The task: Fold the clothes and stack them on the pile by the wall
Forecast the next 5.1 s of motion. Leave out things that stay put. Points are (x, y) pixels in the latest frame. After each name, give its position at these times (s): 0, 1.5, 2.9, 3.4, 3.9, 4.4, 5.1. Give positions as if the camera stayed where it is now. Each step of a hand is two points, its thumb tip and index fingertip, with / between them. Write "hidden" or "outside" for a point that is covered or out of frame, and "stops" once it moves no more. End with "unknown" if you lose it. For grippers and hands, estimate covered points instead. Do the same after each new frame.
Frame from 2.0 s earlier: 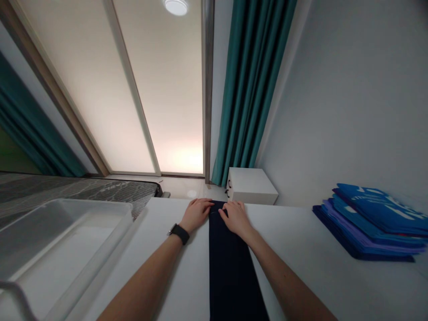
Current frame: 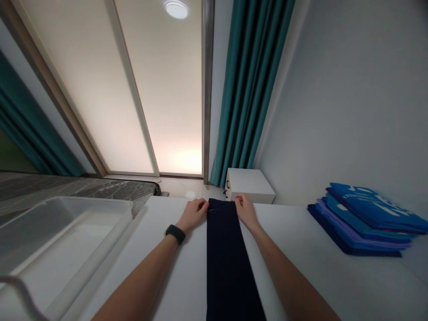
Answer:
dark navy garment: (228, 262) (230, 290) (226, 280) (232, 287) (228, 278) (227, 271) (225, 271)
left hand: (208, 203)/(208, 210) (220, 305)/(227, 308) outside (223, 316)/(221, 313) (214, 269)/(219, 257) (213, 271)/(215, 256) (209, 272)/(216, 260)
right hand: (238, 199)/(234, 199) (236, 308)/(227, 310) outside (266, 306)/(248, 280) (243, 262)/(239, 257) (243, 255)/(244, 240) (243, 256)/(243, 238)

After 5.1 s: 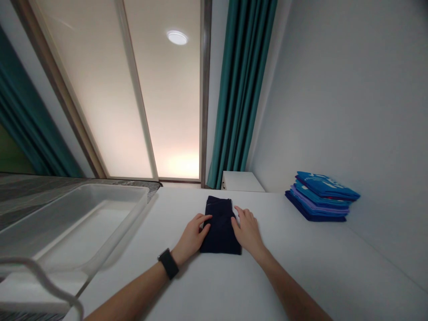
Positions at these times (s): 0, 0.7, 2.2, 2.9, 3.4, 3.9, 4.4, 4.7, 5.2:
dark navy garment: (221, 227) (217, 226) (221, 236) (224, 234) (222, 233) (220, 228) (223, 230) (222, 229) (221, 226)
left hand: (209, 224)/(214, 219) (208, 226)/(212, 221) (209, 242)/(214, 221) (218, 256)/(226, 234) (214, 247)/(221, 228) (209, 264)/(218, 233) (217, 229)/(219, 222) (210, 216)/(208, 215) (212, 216)/(215, 212)
right hand: (233, 219)/(233, 209) (227, 223)/(223, 214) (227, 221)/(227, 225) (227, 219)/(225, 220) (230, 265)/(220, 238) (232, 252)/(220, 239) (231, 221)/(235, 206) (227, 212)/(224, 211) (226, 211)/(224, 213)

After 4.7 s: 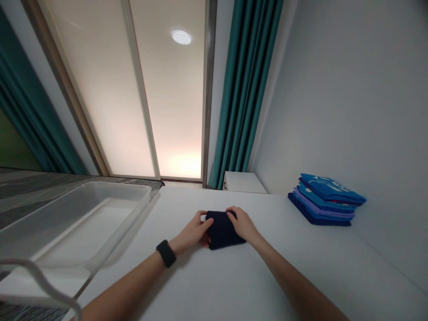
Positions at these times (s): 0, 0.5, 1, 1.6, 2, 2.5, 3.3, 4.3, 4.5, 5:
left hand: (212, 216)/(210, 215) (214, 216)/(217, 212) (210, 217)/(213, 215) (216, 223)/(217, 224) (224, 224)/(226, 215) (227, 229)/(226, 215) (219, 226)/(223, 213) (207, 213)/(207, 206) (215, 227)/(221, 213) (213, 239)/(222, 223)
right hand: (229, 212)/(226, 211) (228, 212)/(226, 213) (217, 224)/(216, 212) (219, 223)/(216, 212) (232, 222)/(228, 211) (233, 208)/(228, 205) (225, 246)/(222, 220) (226, 212)/(226, 206) (227, 212)/(226, 209) (227, 218)/(223, 220)

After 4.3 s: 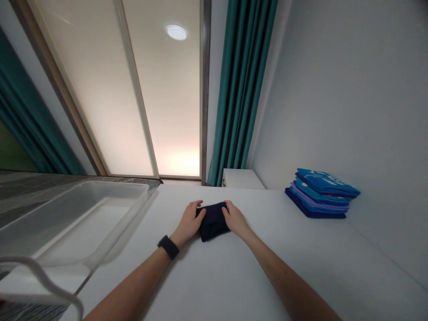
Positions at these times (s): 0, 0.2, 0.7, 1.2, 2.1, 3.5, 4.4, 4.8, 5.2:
dark navy garment: (214, 221) (216, 221) (215, 221) (215, 220) (212, 234) (212, 233) (209, 234) stops
left hand: (204, 209)/(204, 202) (212, 222)/(218, 209) (211, 233)/(219, 219) (209, 237)/(217, 223) (203, 210)/(205, 215) (206, 223)/(210, 215) (209, 217)/(209, 216) (209, 216)/(205, 221) (204, 212)/(201, 222)
right hand: (224, 208)/(223, 202) (224, 207)/(223, 205) (224, 214)/(220, 216) (231, 229)/(220, 222) (223, 214)/(216, 213) (219, 214)/(214, 207) (213, 211)/(212, 217) (210, 215)/(211, 218) (214, 213)/(212, 215)

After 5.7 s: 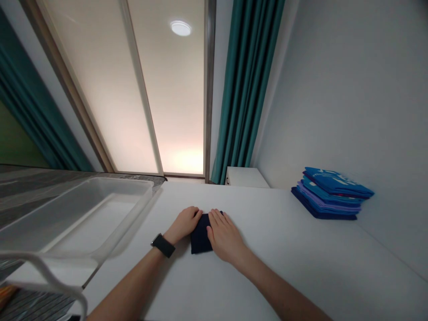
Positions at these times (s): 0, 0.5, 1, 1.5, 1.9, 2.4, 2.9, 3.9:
dark navy garment: (206, 233) (205, 233) (215, 231) (217, 229) (214, 230) (214, 229) (213, 230) (212, 219)
left hand: (202, 211)/(201, 219) (201, 213)/(201, 217) (213, 220)/(215, 209) (225, 236)/(220, 217) (220, 241)/(224, 217) (218, 244)/(221, 217) (203, 249)/(214, 222) (204, 230)/(213, 214)
right hand: (207, 228)/(205, 214) (208, 228)/(206, 213) (227, 211)/(222, 203) (227, 208)/(222, 202) (232, 206)/(227, 199) (232, 205)/(227, 199) (232, 204)/(228, 200) (238, 209)/(235, 205)

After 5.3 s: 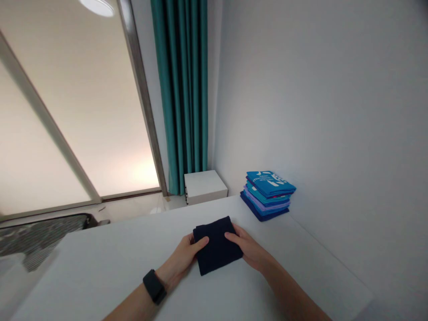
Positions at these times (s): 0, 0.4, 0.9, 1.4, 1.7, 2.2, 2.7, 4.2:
dark navy garment: (217, 244) (244, 229) (272, 174) (273, 173) (271, 174) (268, 173) (264, 176) (270, 174)
left hand: (210, 237)/(213, 234) (239, 219)/(241, 219) (264, 167)/(260, 165) (266, 165)/(263, 164) (264, 166)/(262, 166) (263, 165)/(261, 168) (254, 166)/(257, 171) (249, 209)/(249, 194)
right hand: (225, 234)/(219, 226) (257, 226)/(259, 210) (289, 169)/(287, 168) (289, 172)/(283, 167) (286, 174)/(282, 169) (275, 167)/(269, 165) (269, 176)/(265, 169) (274, 180)/(268, 171)

